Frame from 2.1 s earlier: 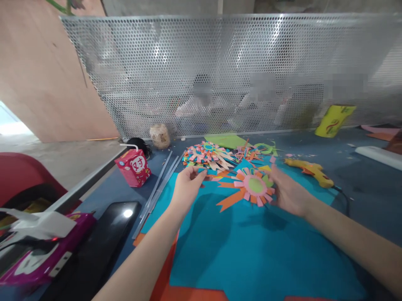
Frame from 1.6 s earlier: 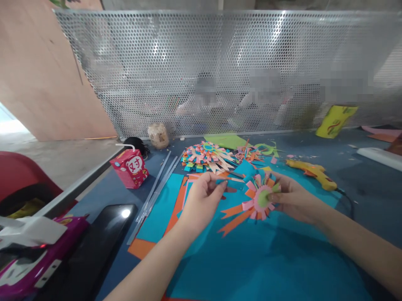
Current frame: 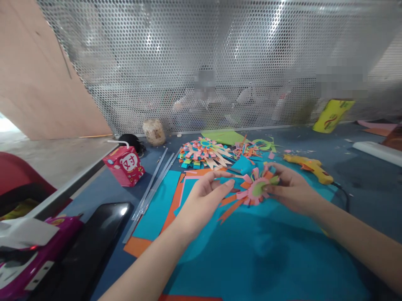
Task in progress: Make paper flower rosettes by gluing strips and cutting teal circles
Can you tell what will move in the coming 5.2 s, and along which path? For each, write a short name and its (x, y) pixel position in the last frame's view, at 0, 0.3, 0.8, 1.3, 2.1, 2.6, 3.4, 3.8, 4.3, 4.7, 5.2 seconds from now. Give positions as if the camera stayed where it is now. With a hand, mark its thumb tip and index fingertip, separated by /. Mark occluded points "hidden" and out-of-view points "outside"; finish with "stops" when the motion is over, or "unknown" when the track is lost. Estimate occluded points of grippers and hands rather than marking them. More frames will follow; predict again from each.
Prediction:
paper rosette with green center and orange tails: (258, 189) (255, 191) (253, 198) (253, 198) (253, 198) (260, 177) (253, 183) (253, 182) (263, 216) (264, 217) (231, 174)
left hand: (233, 178)/(232, 176) (224, 171)/(224, 174) (239, 199)/(228, 173) (239, 201)/(227, 174) (237, 194)/(226, 172) (220, 167)/(215, 166) (231, 183)/(226, 175) (228, 177)/(222, 170) (245, 202)/(235, 190) (255, 213)/(247, 188) (222, 175)/(212, 172)
right hand: (261, 187)/(263, 174) (270, 215)/(264, 222) (263, 224)/(260, 235) (260, 222)/(258, 228) (267, 217)/(262, 223) (265, 177)/(269, 172) (259, 182)/(264, 175) (259, 180)/(264, 175) (276, 217)/(281, 212) (279, 214)/(277, 212) (293, 162)/(327, 168)

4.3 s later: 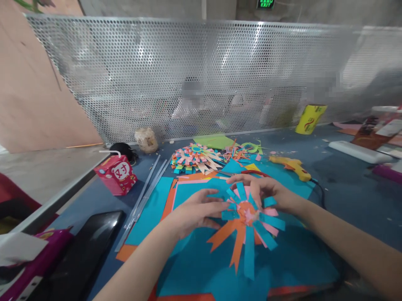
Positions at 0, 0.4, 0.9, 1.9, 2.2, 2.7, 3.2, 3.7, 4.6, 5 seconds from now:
paper rosette with green center and orange tails: (247, 213) (247, 214) (219, 177) (209, 175) (208, 175) (207, 175) (204, 174) stops
yellow hot glue gun: (293, 166) (293, 166) (290, 164) (249, 160) (248, 160) (248, 162) (246, 164) (252, 157) (249, 160) (248, 163)
left hand: (231, 202)/(224, 192) (239, 210)/(234, 189) (211, 179)/(202, 176) (205, 175)/(195, 175) (204, 175)/(195, 176) (202, 175)/(195, 176) (201, 174)/(193, 176) (198, 171)/(190, 174) (203, 173)/(192, 176) (201, 172)/(193, 176)
right hand: (258, 213)/(263, 209) (258, 210)/(258, 208) (277, 163)/(305, 167) (256, 171)/(259, 159) (257, 172)/(259, 164) (260, 172)/(258, 166) (260, 173)/(256, 167) (260, 169)/(262, 159) (255, 172)/(258, 160) (256, 173)/(256, 163)

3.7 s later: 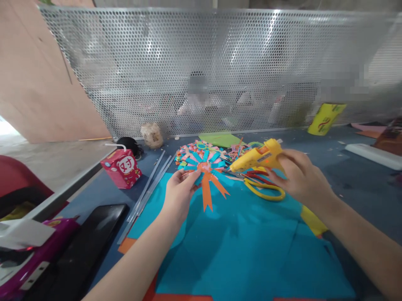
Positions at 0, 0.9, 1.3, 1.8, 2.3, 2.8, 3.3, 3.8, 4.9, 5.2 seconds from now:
paper rosette with green center and orange tails: (205, 168) (208, 170) (207, 170) (205, 168) (210, 169) (234, 190) (247, 199) (247, 194) (252, 197) (252, 196)
yellow hot glue gun: (260, 156) (257, 160) (255, 163) (259, 160) (305, 165) (316, 170) stops
left hand: (202, 169)/(193, 171) (207, 171)/(196, 173) (205, 170)/(196, 173) (200, 169)/(193, 171) (203, 172)/(200, 171) (226, 186)/(223, 188) (225, 193)/(228, 181) (235, 198)/(239, 180) (236, 205)/(252, 202) (235, 204)/(250, 201)
right hand: (268, 170)/(271, 159) (263, 173)/(267, 160) (263, 174)/(265, 163) (267, 172)/(270, 162) (290, 158)/(297, 158) (251, 193)/(245, 188) (251, 187)/(256, 192) (262, 201)/(260, 200) (269, 208)/(264, 212) (268, 208)/(262, 210)

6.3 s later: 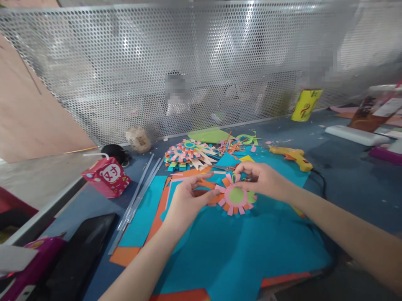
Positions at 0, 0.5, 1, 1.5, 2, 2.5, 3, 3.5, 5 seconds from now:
paper rosette with green center and orange tails: (236, 196) (238, 193) (238, 195) (239, 197) (240, 202) (240, 198) (234, 190) (233, 183) (237, 190)
left hand: (221, 190)/(214, 176) (223, 193)/(210, 176) (219, 184)/(214, 170) (219, 190)/(213, 176) (225, 189)/(219, 172) (208, 179)/(204, 165) (189, 167)/(187, 161) (196, 171)/(192, 164) (211, 182)/(209, 173)
right hand: (234, 185)/(238, 181) (237, 185)/(235, 158) (235, 185)/(233, 156) (236, 186)/(231, 157) (235, 191)/(229, 162) (235, 188)/(230, 162) (235, 178)/(232, 162) (238, 172)/(236, 160) (240, 182)/(233, 159)

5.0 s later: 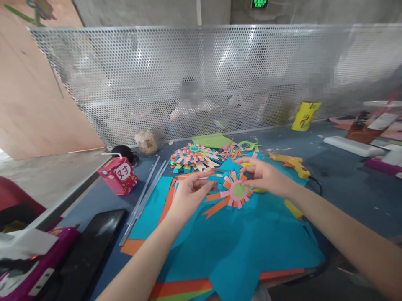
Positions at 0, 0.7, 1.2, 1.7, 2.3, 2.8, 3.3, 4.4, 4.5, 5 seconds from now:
paper rosette with green center and orange tails: (239, 191) (241, 178) (241, 183) (242, 182) (241, 181) (238, 179) (237, 182) (225, 171) (223, 158) (218, 192)
left hand: (216, 182)/(213, 174) (206, 175)/(200, 170) (218, 184)/(215, 177) (220, 183)/(214, 175) (221, 184)/(215, 176) (210, 177)/(203, 170) (191, 170)/(184, 161) (195, 173)/(189, 162) (192, 171)/(186, 160) (201, 176)/(203, 166)
right hand: (242, 184)/(235, 163) (250, 198)/(246, 210) (250, 207)/(246, 225) (249, 204)/(243, 219) (245, 205)/(245, 211) (246, 199)/(243, 205) (238, 172)/(235, 158) (216, 157)/(211, 156) (219, 148)/(214, 142) (206, 178)/(198, 175)

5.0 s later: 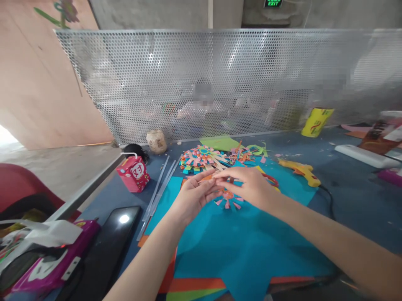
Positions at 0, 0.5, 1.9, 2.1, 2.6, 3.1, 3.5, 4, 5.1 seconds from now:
left hand: (215, 179)/(217, 170) (208, 170)/(225, 173) (210, 176)/(218, 175) (210, 177)/(220, 184) (218, 178)/(214, 176) (226, 190)/(210, 168) (229, 193)/(215, 168) (203, 171)/(220, 170) (222, 181)/(236, 175)
right hand: (220, 182)/(213, 178) (220, 194)/(213, 174) (226, 191)/(221, 189) (207, 220)/(196, 218) (223, 187)/(226, 177) (224, 190)/(225, 176) (227, 186)/(226, 182) (232, 180)/(226, 168) (234, 174)/(237, 169)

